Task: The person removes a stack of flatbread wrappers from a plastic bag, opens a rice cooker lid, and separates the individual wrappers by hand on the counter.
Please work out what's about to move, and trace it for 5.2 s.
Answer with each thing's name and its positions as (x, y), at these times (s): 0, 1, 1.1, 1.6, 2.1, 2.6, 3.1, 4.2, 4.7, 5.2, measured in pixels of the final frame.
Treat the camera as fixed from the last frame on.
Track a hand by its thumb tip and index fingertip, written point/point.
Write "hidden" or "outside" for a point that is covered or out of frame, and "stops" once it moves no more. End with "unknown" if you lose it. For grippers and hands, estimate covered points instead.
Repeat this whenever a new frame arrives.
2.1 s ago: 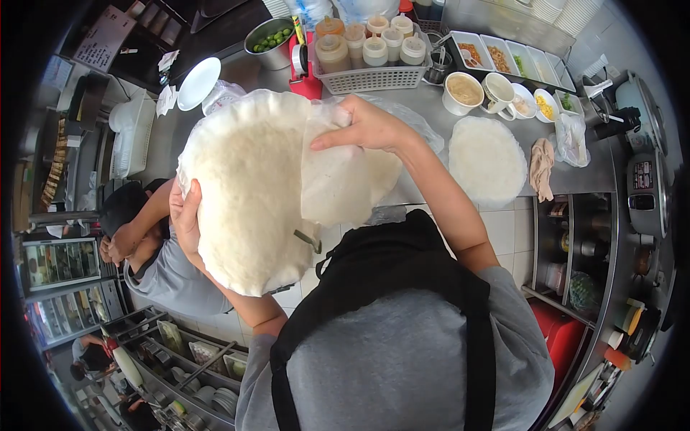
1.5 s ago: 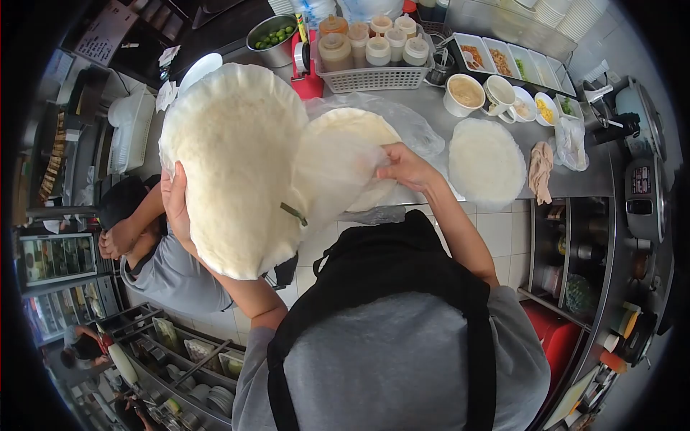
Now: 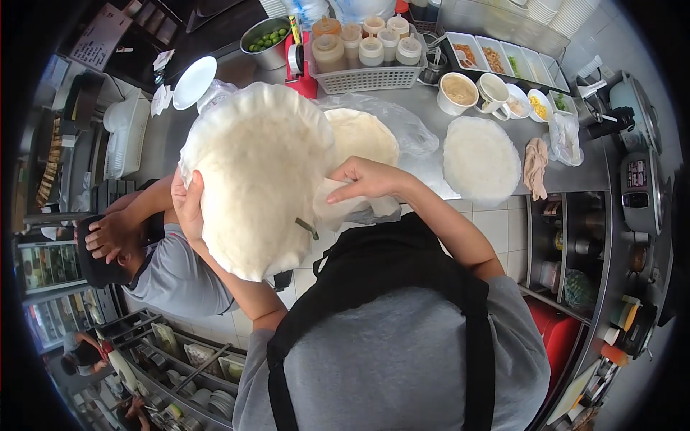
stack of round flatbread wrappers: (259, 179) (346, 163) (345, 164) (336, 161) stops
single thin translucent wrapper: (347, 203) (411, 202) (408, 200) (382, 186) (313, 205) (369, 221) (485, 190) (479, 162) stops
small green leaf strip: (307, 227) (360, 200) (355, 195) hidden hidden hidden (367, 179) (350, 182) (331, 150) hidden
left hand: (196, 174)/(208, 153) (299, 139)/(305, 131) (303, 139)/(307, 134) (364, 207)/(360, 166) (291, 224)/(279, 216) (309, 229)/(304, 219) (454, 170)/(456, 167) (340, 225)/(338, 217) (336, 222)/(336, 207) (430, 223)/(435, 221)
right hand: (330, 203)/(329, 202) (402, 198)/(396, 195) (406, 195)/(402, 194) (385, 176)/(375, 163) (325, 181)/(324, 165) (398, 194)/(402, 183) (530, 169)/(531, 168) (365, 201)/(356, 200) (342, 147)/(340, 146) (438, 225)/(441, 221)

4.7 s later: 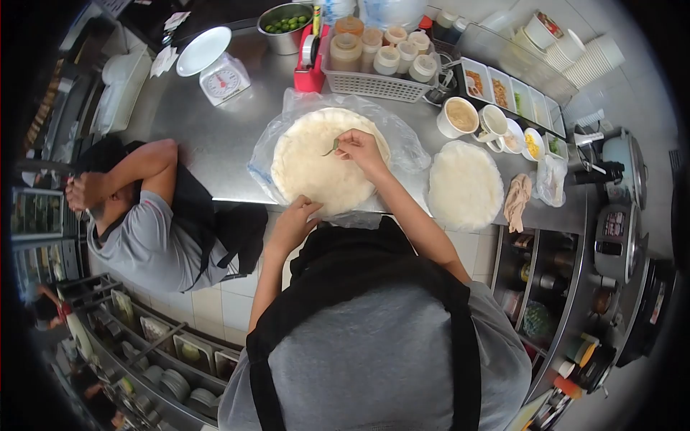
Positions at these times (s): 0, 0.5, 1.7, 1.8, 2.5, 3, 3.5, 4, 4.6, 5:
left hand: (318, 221)/(320, 206) (411, 238)/(415, 236) (477, 418)/(477, 416) (482, 420)/(481, 418) outside outside outside outside (429, 427)/outside (396, 410)/(374, 406)
right hand: (338, 148)/(336, 147) (418, 241)/(421, 238) (474, 420)/(474, 419) (479, 422)/(478, 422) outside outside (428, 395)/(426, 394) (435, 382)/(436, 377) (426, 315)/(422, 311) (369, 274)/(360, 269)

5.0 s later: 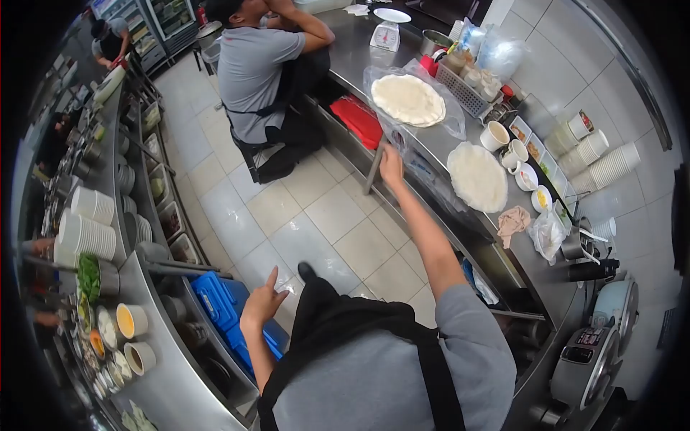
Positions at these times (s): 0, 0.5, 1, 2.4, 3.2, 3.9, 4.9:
left hand: (287, 294)/(274, 268) (285, 165)/(288, 148) (391, 87)/(382, 86) (392, 98)/(391, 91) (392, 96)/(391, 93) (389, 98)/(391, 94) (390, 91)/(392, 92)
right hand: (385, 152)/(382, 144) (396, 107)/(399, 106) (402, 104)/(407, 104) (405, 102)/(406, 102) (399, 94)/(400, 95) (399, 95)/(400, 96) (395, 88)/(397, 90)

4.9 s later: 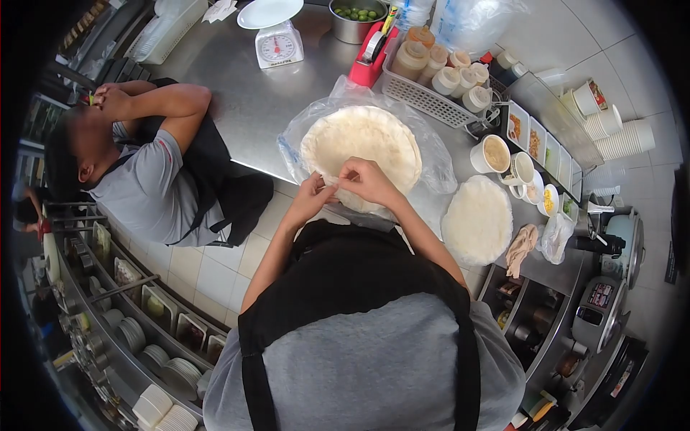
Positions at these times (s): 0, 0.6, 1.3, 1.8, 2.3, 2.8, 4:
left hand: (336, 187)/(336, 176) (331, 186)/(330, 174) (330, 187)/(330, 175) (332, 182)/(331, 166) (326, 179)/(327, 160) (326, 174)/(324, 149) (325, 159)/(320, 136)
right hand: (341, 184)/(345, 181) (337, 190)/(345, 184) (339, 187)/(346, 181) (346, 177)/(347, 176) (337, 175)/(337, 173) (340, 169)/(343, 169) (338, 160)/(336, 156)

